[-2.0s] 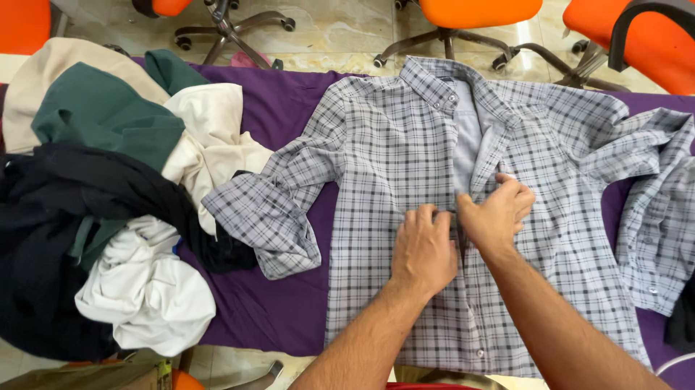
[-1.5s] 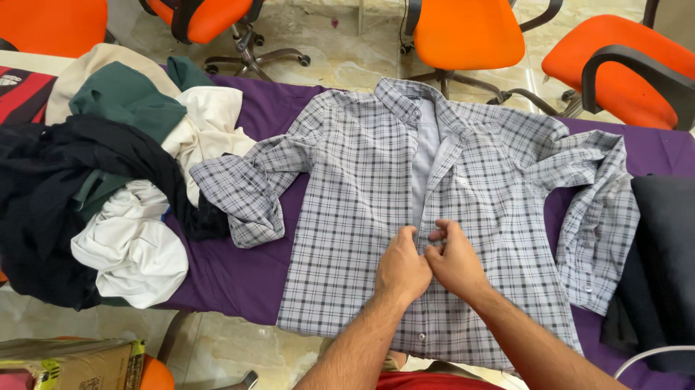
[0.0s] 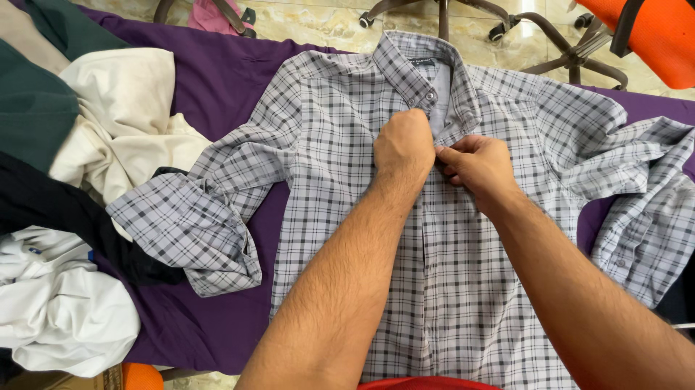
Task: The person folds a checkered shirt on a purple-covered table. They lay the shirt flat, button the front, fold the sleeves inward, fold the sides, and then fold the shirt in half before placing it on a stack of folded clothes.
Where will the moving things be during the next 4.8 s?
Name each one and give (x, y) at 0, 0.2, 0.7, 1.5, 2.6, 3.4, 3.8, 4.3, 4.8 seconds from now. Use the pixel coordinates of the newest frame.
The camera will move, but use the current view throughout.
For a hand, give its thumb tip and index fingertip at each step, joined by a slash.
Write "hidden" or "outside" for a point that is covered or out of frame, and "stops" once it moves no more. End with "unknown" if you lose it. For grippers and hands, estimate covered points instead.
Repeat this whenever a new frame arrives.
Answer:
left hand: (419, 136)/(416, 134) (431, 132)/(420, 132) (442, 134)/(435, 139) (450, 136)/(435, 142) (430, 133)/(426, 122) (416, 166)/(412, 149) (422, 276)/(414, 261) (426, 320)/(418, 299) (419, 324)/(413, 295)
right hand: (439, 148)/(442, 156) (447, 138)/(447, 144) (451, 130)/(449, 133) (443, 136)/(447, 137) (433, 144)/(443, 144) (418, 214)/(436, 192) (420, 286)/(436, 251) (423, 325)/(455, 289) (435, 310)/(464, 284)

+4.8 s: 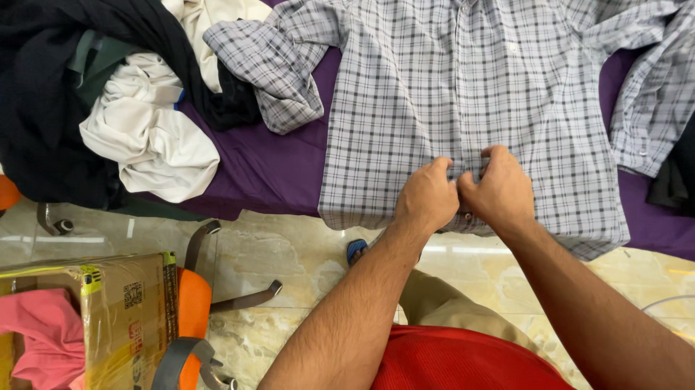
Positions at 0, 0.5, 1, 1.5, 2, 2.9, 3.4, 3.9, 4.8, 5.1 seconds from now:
gray checkered shirt: (462, 92) (458, 104) (463, 97) (464, 99) (468, 103) (451, 109) (455, 108) (459, 108) (463, 110) (463, 102)
left hand: (453, 183)/(446, 165) (446, 192)/(452, 172) (437, 173)/(424, 167) (445, 171)/(437, 172) (454, 172)/(448, 175) (454, 172)/(454, 169) (456, 179)/(456, 174) (455, 180)/(444, 175) (460, 177)/(451, 175) (457, 175)/(445, 168)
right hand: (466, 175)/(489, 153) (450, 181)/(482, 159) (475, 173)/(483, 169) (477, 172)/(482, 169) (465, 179)/(479, 179) (464, 180)/(466, 183) (461, 184)/(463, 188) (468, 185)/(462, 185) stops

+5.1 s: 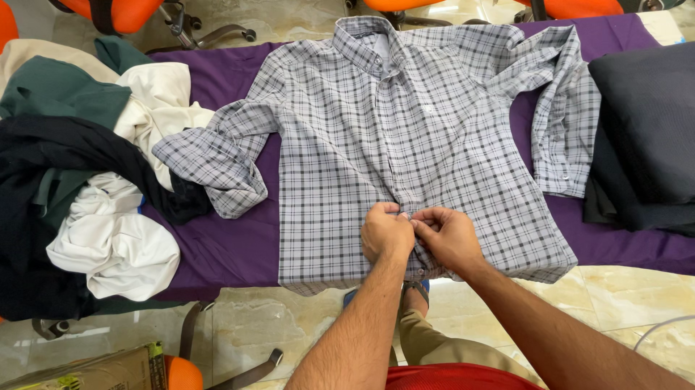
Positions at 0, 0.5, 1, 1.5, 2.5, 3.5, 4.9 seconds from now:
left hand: (405, 215)/(395, 210) (404, 213)/(390, 209) (409, 215)/(397, 212) (405, 213)/(401, 213) (402, 220)/(397, 210) (413, 212)/(403, 215) (409, 215)/(405, 227)

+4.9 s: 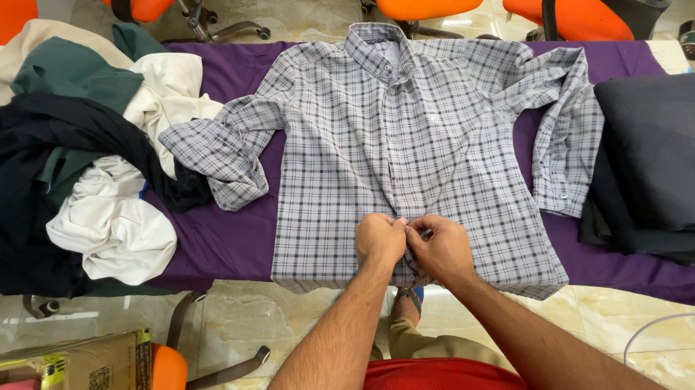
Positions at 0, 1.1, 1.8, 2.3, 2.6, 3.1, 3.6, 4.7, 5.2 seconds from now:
gray checkered shirt: (400, 160) (394, 162) (392, 174) (385, 175) (395, 176) (395, 172) (397, 176) (390, 198) (395, 194)
left hand: (405, 220)/(400, 231) (415, 256)/(403, 247) (419, 315)/(414, 327) (386, 275)/(383, 268) (339, 259)/(322, 242) (316, 239)/(278, 224) (307, 223)/(285, 220) (288, 195)/(272, 193) (274, 158)/(264, 158)
right hand: (407, 230)/(412, 231) (404, 247)/(410, 237) (410, 279)/(423, 274) (420, 263)/(431, 273) (479, 245)/(516, 224) (502, 226)/(538, 217) (506, 219)/(519, 218) (523, 189)/(526, 188) (522, 141)/(519, 153)

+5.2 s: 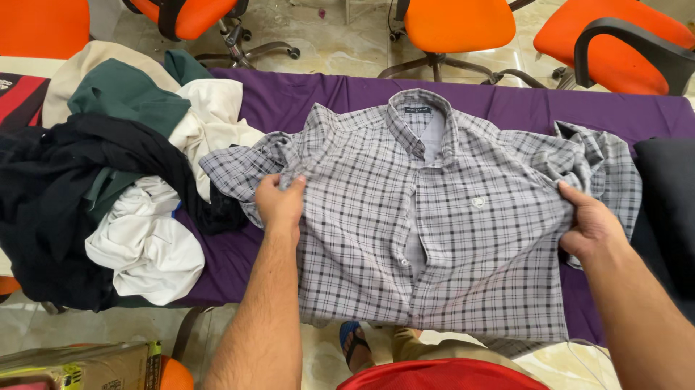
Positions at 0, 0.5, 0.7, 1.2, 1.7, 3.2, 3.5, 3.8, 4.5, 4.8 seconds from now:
gray checkered shirt: (424, 227) (425, 225) (425, 225) (421, 211) (421, 213) (422, 205) (430, 213) (425, 208) (424, 193) (425, 195)
left hand: (304, 180)/(293, 178) (308, 174)/(302, 151) (342, 163)/(352, 147) (341, 118)/(333, 111) (400, 139)/(400, 141) (411, 205)/(399, 166) (362, 192)/(340, 158) (339, 223)/(329, 195) (360, 224)/(352, 191) (375, 200)/(362, 166)
right hand: (558, 185)/(551, 194) (534, 172)/(552, 146) (494, 154)/(507, 121) (509, 118)/(521, 124) (449, 157)/(436, 151) (414, 137)/(427, 110) (385, 169)/(395, 137) (376, 164)/(392, 132) (358, 129)/(364, 94) (351, 123)/(346, 99)

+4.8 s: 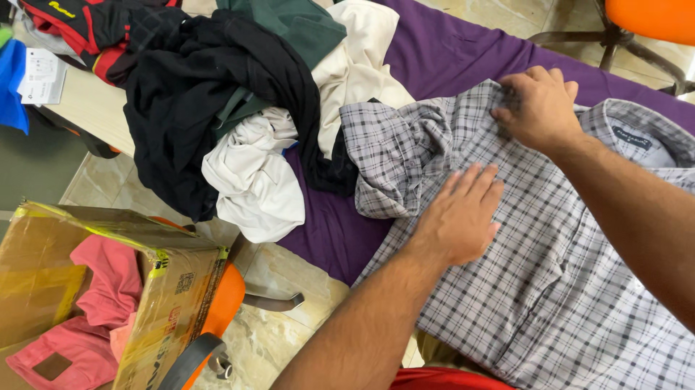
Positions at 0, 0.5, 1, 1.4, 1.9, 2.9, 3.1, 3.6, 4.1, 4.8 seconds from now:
gray checkered shirt: (565, 249) (570, 245) (560, 244) (552, 258) (544, 263) (527, 257) (540, 261) (542, 258) stops
left hand: (495, 227)/(496, 180) (504, 203)/(498, 153) (391, 174)/(369, 136) (378, 136)/(369, 115) (567, 311)/(601, 295) (455, 164)/(448, 166) (454, 162)/(453, 168) (472, 175)/(468, 171) (461, 163)/(465, 184) (445, 158)/(462, 172)
right hand: (495, 115)/(502, 83) (502, 134)/(529, 97) (491, 143)/(515, 107) (497, 158)/(518, 123) (687, 262)/(608, 225) (567, 211)/(595, 190) (509, 175)/(543, 144) (512, 154)/(504, 164) (516, 152)/(523, 151) (516, 162)/(518, 170)

